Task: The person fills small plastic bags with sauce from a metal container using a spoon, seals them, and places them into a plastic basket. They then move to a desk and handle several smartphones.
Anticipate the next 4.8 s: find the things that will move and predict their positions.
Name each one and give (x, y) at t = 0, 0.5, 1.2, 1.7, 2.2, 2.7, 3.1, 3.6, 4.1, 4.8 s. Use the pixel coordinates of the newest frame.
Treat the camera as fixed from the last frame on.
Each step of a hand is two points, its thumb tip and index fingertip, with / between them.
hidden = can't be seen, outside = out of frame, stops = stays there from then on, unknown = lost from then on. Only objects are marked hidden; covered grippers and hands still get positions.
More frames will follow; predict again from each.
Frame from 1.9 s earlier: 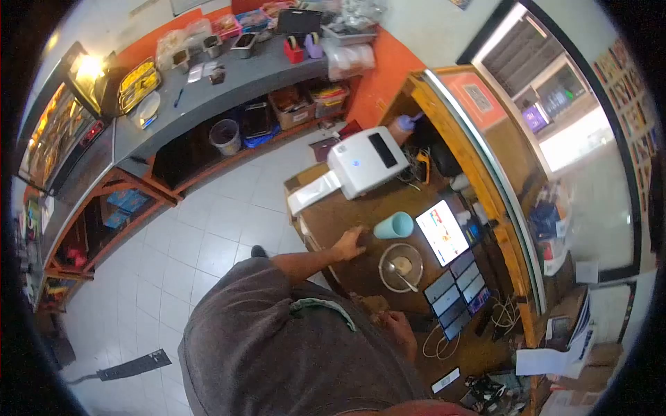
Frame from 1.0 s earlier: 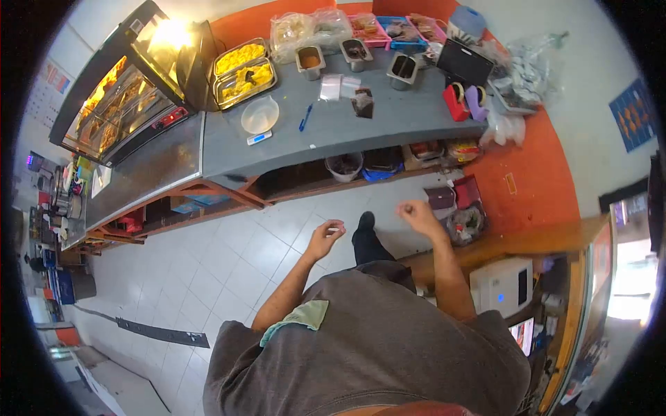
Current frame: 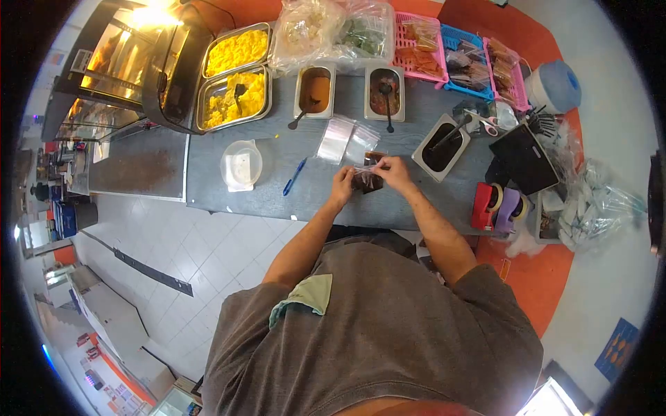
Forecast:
bunch of filled dark sauce bags: (367, 178) (369, 165) (339, 178) (371, 168) (473, 44) (446, 41) (449, 39) (456, 40) stops
left hand: (353, 170)/(357, 172) (342, 183)/(332, 180) (352, 186)/(340, 154) (381, 183)/(363, 144) (363, 192)/(354, 183) (332, 268)/(327, 268) (339, 263)/(335, 262) (341, 259)/(337, 258) (343, 266)/(338, 265) (346, 262)/(341, 260)
right hand: (374, 168)/(376, 167) (371, 154)/(373, 146) (342, 179)/(347, 177) (383, 169)/(389, 164) (484, 38)/(484, 36) (451, 35)/(451, 34) (457, 32)/(458, 27) (457, 56)/(456, 54) (456, 57)/(456, 46) (462, 84)/(460, 80)

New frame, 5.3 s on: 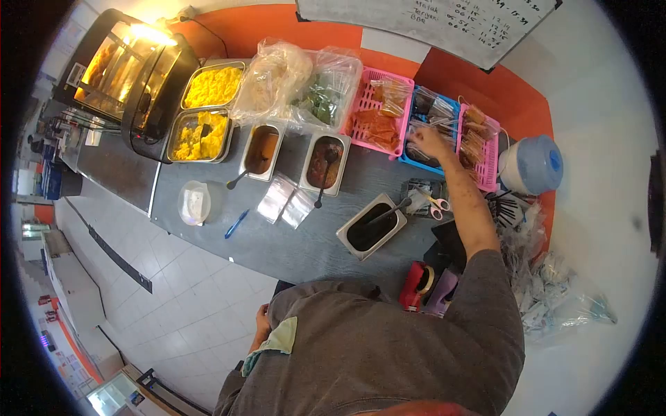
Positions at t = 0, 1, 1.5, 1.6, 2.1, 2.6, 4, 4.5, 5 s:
small clear zip bag: hidden hidden hidden hidden hidden hidden (277, 242) (285, 265) (293, 299)
left hand: (272, 307)/(271, 305) (275, 310)/(272, 306) (276, 310)/(273, 306) (275, 310)/(273, 307) (275, 306)/(273, 303) (264, 292)/(264, 288) (274, 240)/(267, 239) (260, 262)/(250, 254) (289, 299)/(293, 296)
right hand: (406, 141)/(413, 135) (415, 135)/(423, 131) (427, 122)/(429, 122) (423, 129)/(423, 123) (407, 144)/(409, 137) (415, 212)/(404, 215) (306, 295)/(317, 285) (297, 281)/(297, 274) (288, 310)/(293, 311)

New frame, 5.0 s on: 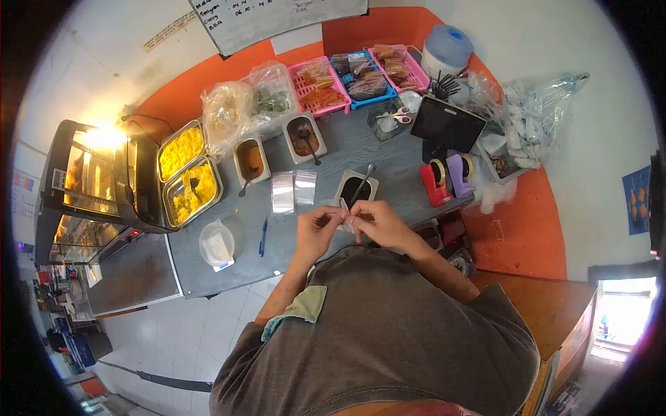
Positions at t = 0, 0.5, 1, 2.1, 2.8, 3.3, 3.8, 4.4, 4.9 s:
long black sauce spoon: (362, 184) (362, 184) (362, 184) (362, 184) (362, 184) (362, 184) (361, 183) (370, 205) (372, 198)
small clear zip bag: (346, 213) (335, 222) (325, 219) (334, 214) (329, 184) (334, 199) (318, 241) (323, 235) (323, 230)
left hand: (343, 215)/(344, 213) (337, 230)/(332, 228) (320, 216)/(314, 218) (320, 212)/(325, 206) (329, 202)/(320, 202) (328, 209)/(325, 201) (333, 244)/(327, 235) (333, 241)/(326, 231) (331, 236)/(325, 227)
right hand: (348, 222)/(353, 225) (339, 230)/(346, 226) (330, 220)/(334, 218) (341, 199)/(326, 187) (342, 190)/(342, 190) (342, 204)/(348, 201) (372, 167)/(380, 166) (376, 213)/(373, 208) (391, 188)/(390, 190)

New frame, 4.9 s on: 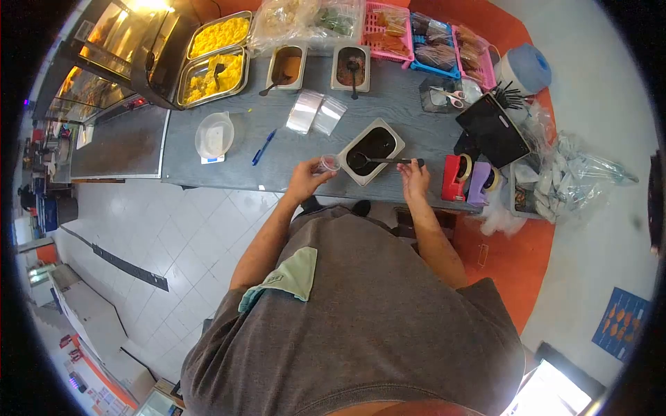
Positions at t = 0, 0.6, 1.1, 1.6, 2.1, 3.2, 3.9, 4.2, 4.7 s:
long black sauce spoon: (387, 160) (408, 148) (397, 162) (421, 145) hidden (402, 144) stops
small clear zip bag: (329, 164) (357, 153) (370, 151) (361, 145) (348, 152) (190, 185) (149, 194) (149, 196) (160, 167)
left hand: (334, 174)/(332, 163) (357, 166)/(355, 155) (368, 157)/(371, 147) (358, 147)/(364, 141) (341, 154)/(352, 145) (199, 198)/(194, 188) (157, 187)/(163, 184) (156, 186)/(162, 182) (159, 160)/(165, 159)
right hand: (414, 158)/(412, 160) (444, 148)/(441, 148) (408, 168)/(412, 163) (449, 150)/(449, 146) (367, 148)/(362, 148) (215, 168)/(215, 168) (170, 180)/(167, 177) (164, 186)/(163, 182) (176, 161)/(178, 157)

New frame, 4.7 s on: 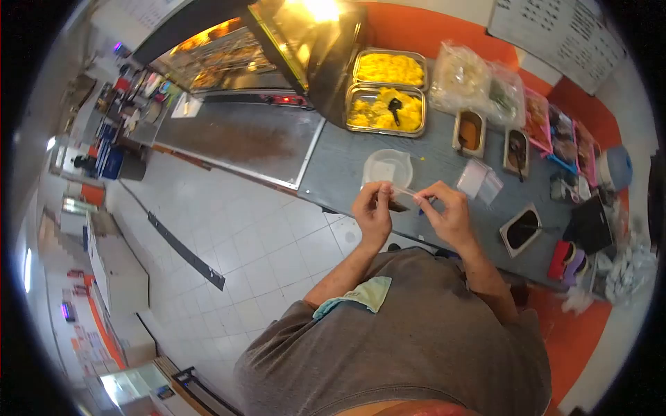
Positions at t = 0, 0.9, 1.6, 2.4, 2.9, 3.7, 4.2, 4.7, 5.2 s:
small clear zip bag: (401, 199) (376, 173) (448, 198) stops
small clear zip bag: hidden (498, 184) (494, 184) (521, 218) (533, 247) (538, 215) (546, 205) (549, 211) (493, 222)
left hand: (384, 186)/(387, 187) (378, 169)/(373, 161) (448, 201)/(442, 186) (528, 213)/(526, 207) (529, 256)/(522, 252) (528, 206)/(529, 198) (546, 223)/(544, 218) (545, 218)/(552, 206) (497, 232)/(495, 226)
right hand: (421, 199)/(422, 196) (479, 226)/(481, 227) (481, 194)/(490, 187) (522, 235)/(523, 233) (527, 258)/(522, 262) (545, 224)/(548, 221) (548, 219)/(557, 217) (551, 216)/(559, 214) (555, 231)/(553, 235)

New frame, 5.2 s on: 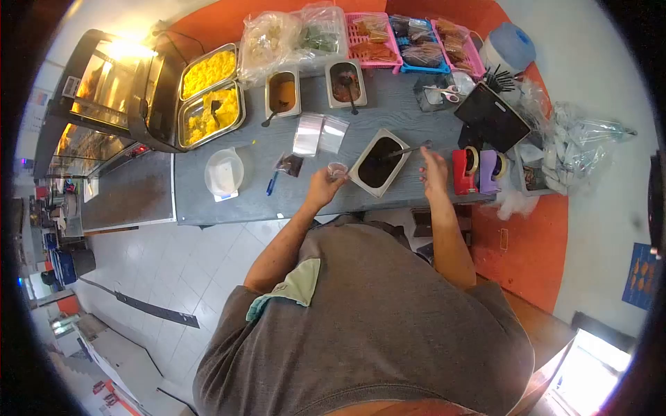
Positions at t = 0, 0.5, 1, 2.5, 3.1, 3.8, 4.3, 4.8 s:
long black sauce spoon: (408, 150) (395, 168) (411, 160) (402, 159) (391, 158) stops
small clear zip bag: (336, 172) (352, 163) (357, 161) (363, 160) (340, 160) (283, 173) (263, 177) (236, 197)
left hand: (347, 179)/(344, 173) (358, 170)/(356, 167) (361, 170)/(361, 166) (373, 168)/(373, 162) (329, 155)/(341, 146) (279, 175)/(270, 163) (261, 177)/(248, 170) (233, 188)/(235, 182)
right hand: (425, 147)/(428, 151) (398, 170)/(395, 164) (422, 156)/(417, 158) (409, 162)/(408, 159) (421, 143)/(435, 135) (300, 163)/(300, 166) (269, 163)/(269, 160) (243, 182)/(241, 176)

